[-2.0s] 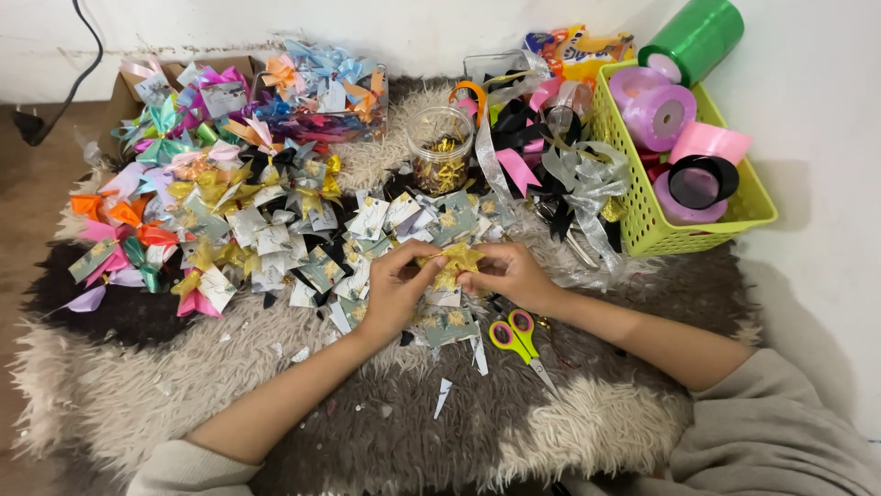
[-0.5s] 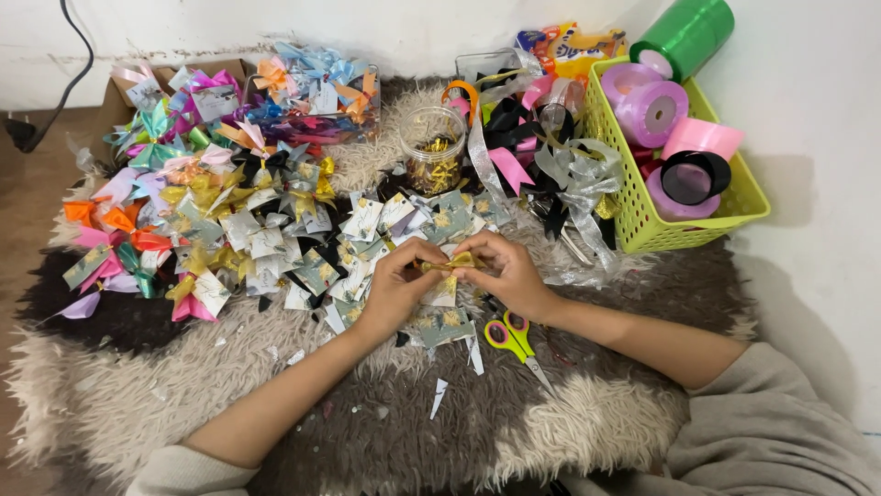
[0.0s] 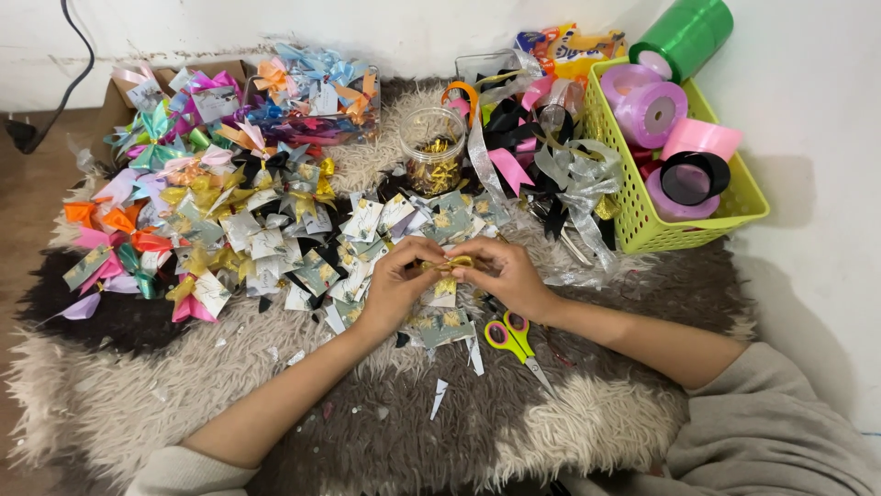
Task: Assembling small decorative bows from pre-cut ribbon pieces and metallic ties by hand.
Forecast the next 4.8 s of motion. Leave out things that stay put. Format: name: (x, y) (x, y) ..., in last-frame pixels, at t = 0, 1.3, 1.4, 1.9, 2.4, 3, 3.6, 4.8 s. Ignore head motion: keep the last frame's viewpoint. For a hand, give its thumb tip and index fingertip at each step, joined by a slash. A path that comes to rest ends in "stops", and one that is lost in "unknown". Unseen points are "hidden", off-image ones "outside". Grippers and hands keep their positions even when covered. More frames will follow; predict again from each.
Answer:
right hand: (457, 275)/(451, 256) (459, 267)/(462, 254) (459, 269)/(462, 256) (453, 269)/(450, 264) (451, 270)/(448, 271) (451, 280)/(451, 278) (457, 272)/(459, 263) (459, 259)/(450, 259)

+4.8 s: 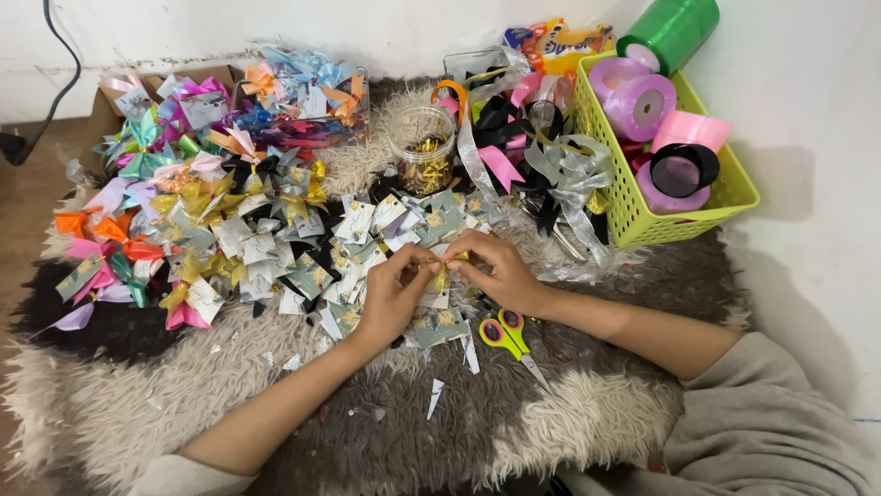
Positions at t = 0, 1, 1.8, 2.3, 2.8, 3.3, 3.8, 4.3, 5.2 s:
gold ribbon bow: (443, 270) (448, 275) (448, 267) (449, 273) (440, 268) (439, 270) (440, 273) (450, 282) (457, 289)
left hand: (436, 268)/(438, 269) (443, 277)/(445, 273) (441, 268)/(442, 270) (442, 274)/(445, 275) (445, 273)/(444, 258) (446, 273)/(441, 269) (445, 276)/(443, 272) (452, 289)/(452, 280) (452, 292)/(457, 286)
right hand: (452, 260)/(443, 260) (451, 271)/(446, 270) (450, 271)/(448, 266) (450, 280)/(446, 276) (449, 271)/(449, 267) (452, 273)/(452, 267) (458, 259)/(453, 258) (444, 256)/(431, 222) (456, 256)/(451, 243)

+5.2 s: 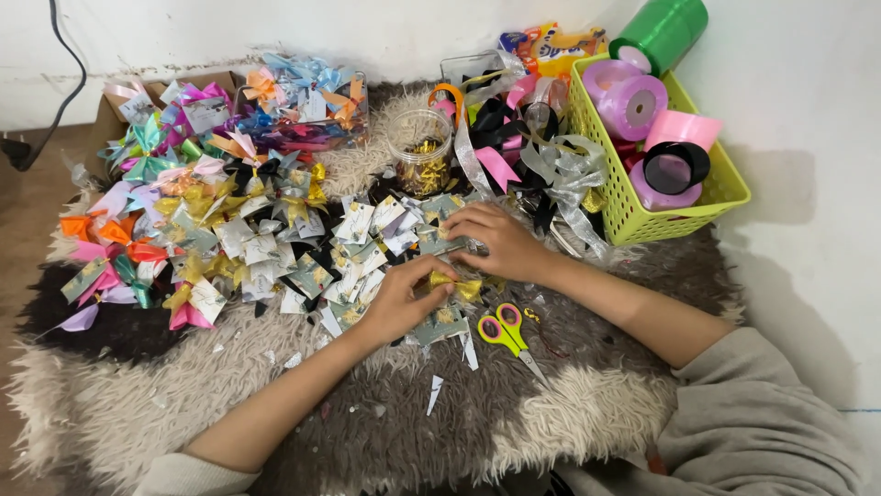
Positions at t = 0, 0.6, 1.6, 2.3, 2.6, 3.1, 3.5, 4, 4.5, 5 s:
gold ribbon bow: (456, 285) (457, 285) (445, 271) (442, 267) (445, 268) (448, 267) (444, 265) (440, 263) (438, 261) (437, 256)
small paper gift tag: hidden (454, 242) (455, 233) (446, 233) (449, 242) (458, 240) (443, 248) (436, 247) (431, 250) (441, 277)
left hand: (451, 289)/(456, 283) (451, 288)/(457, 281) (443, 273)/(440, 266) (439, 268)/(440, 258) (438, 268)/(433, 259) (440, 265)/(435, 259) (440, 263)/(436, 259) (432, 261)/(429, 257) stops
right hand: (454, 254)/(450, 241) (456, 242)/(453, 238) (469, 226)/(468, 185) (461, 237)/(463, 209) (471, 230)/(450, 225) (469, 218)/(471, 216) (458, 246)/(460, 248) (456, 250)/(453, 253) (447, 271)/(442, 255) (446, 264)/(434, 249)

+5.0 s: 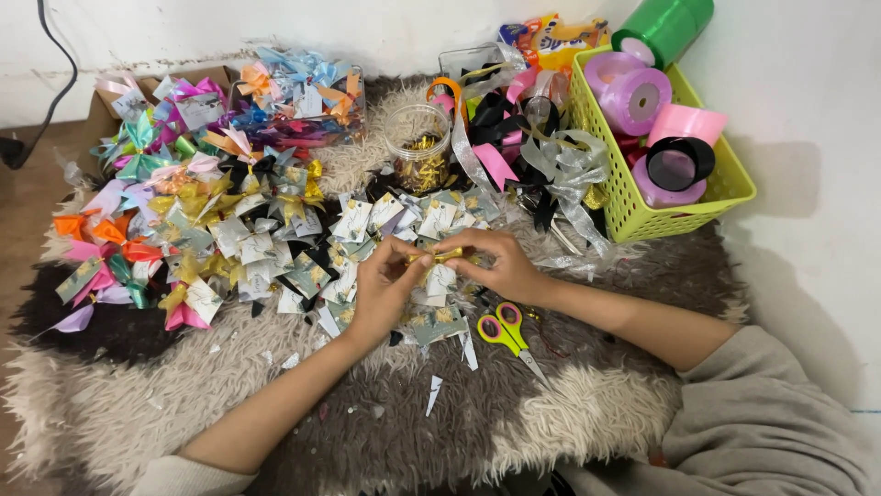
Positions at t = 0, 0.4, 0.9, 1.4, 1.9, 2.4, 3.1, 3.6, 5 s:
gold ribbon bow: (435, 256) (429, 261) (425, 273) (411, 233) (269, 211) (231, 188) stops
small paper gift tag: (439, 277) (443, 287) (445, 292) (413, 260) hidden hidden hidden hidden hidden
sheer silver ribbon piece: hidden hidden hidden hidden hidden hidden (434, 255) (438, 255) (448, 268)
left hand: (429, 261)/(423, 261) (430, 264)/(424, 261) (442, 279)/(433, 257) (405, 247)/(401, 230) (251, 207)/(261, 208) (243, 223)/(237, 220) (433, 274)/(438, 276) (434, 274)/(439, 277) (425, 267)/(430, 274)
right hand: (444, 263)/(432, 248) (451, 265)/(438, 268) (447, 269)/(439, 273) (455, 252)/(442, 228) (452, 258)/(437, 246) (451, 261)/(435, 253) (449, 257)/(439, 262) (455, 251)/(441, 257) (476, 269)/(471, 264)

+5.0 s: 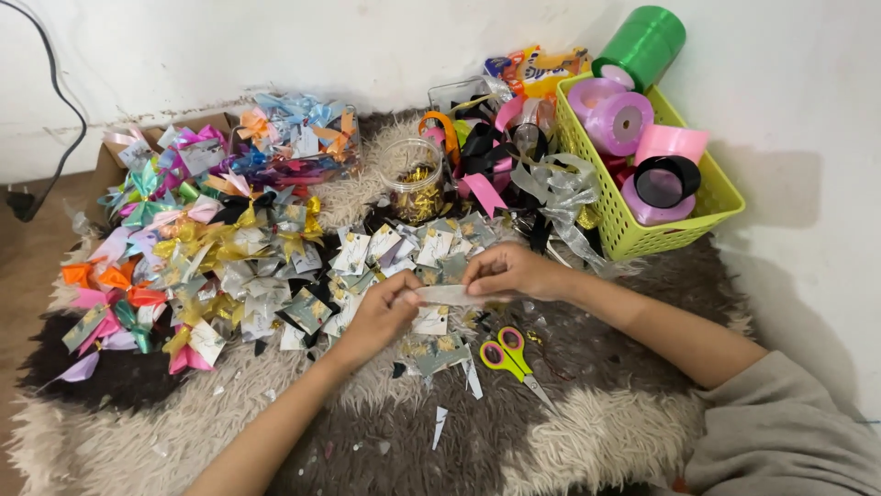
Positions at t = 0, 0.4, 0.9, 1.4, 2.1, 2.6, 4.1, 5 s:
sheer silver ribbon piece: (443, 295) (433, 267) (442, 263) (440, 275) stops
left hand: (420, 295)/(426, 302) (404, 289)/(409, 285) (431, 289)/(423, 285) (437, 290)/(424, 298) (434, 290)/(422, 301) (446, 301)/(437, 296) stops
right hand: (471, 294)/(465, 289) (486, 253)/(481, 251) (467, 278)/(466, 271) (446, 297)/(461, 285) (446, 291)/(458, 282) (450, 296)/(450, 275) (448, 296)/(452, 289) (448, 300)/(446, 278)

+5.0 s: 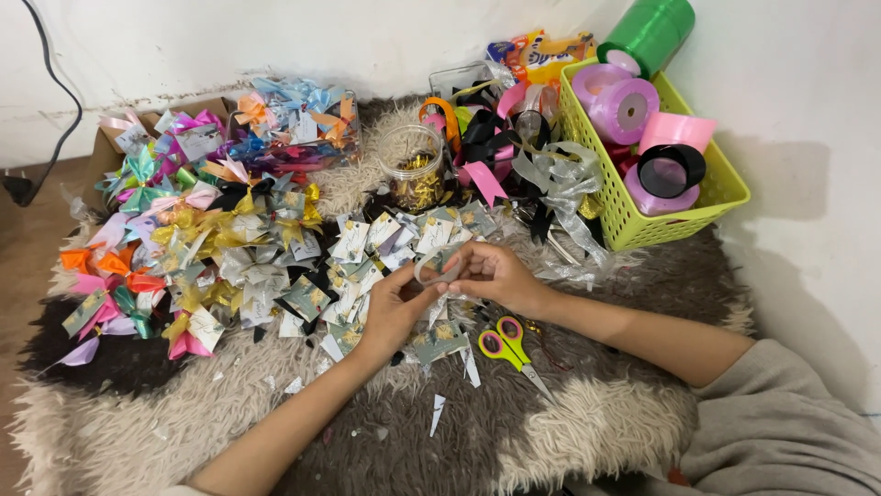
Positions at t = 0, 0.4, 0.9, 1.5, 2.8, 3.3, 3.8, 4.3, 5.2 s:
sheer silver ribbon piece: (438, 269) (444, 272) (449, 285) (439, 272) (444, 291) (444, 291) (446, 293) (446, 283) (442, 278)
right hand: (447, 290)/(446, 267) (461, 246)/(446, 260) (449, 270)/(445, 278) (446, 284)/(447, 273) (443, 290)/(446, 284) (447, 292)/(446, 280) (452, 290)/(453, 284) (450, 291)/(442, 262) (445, 296)/(438, 259)

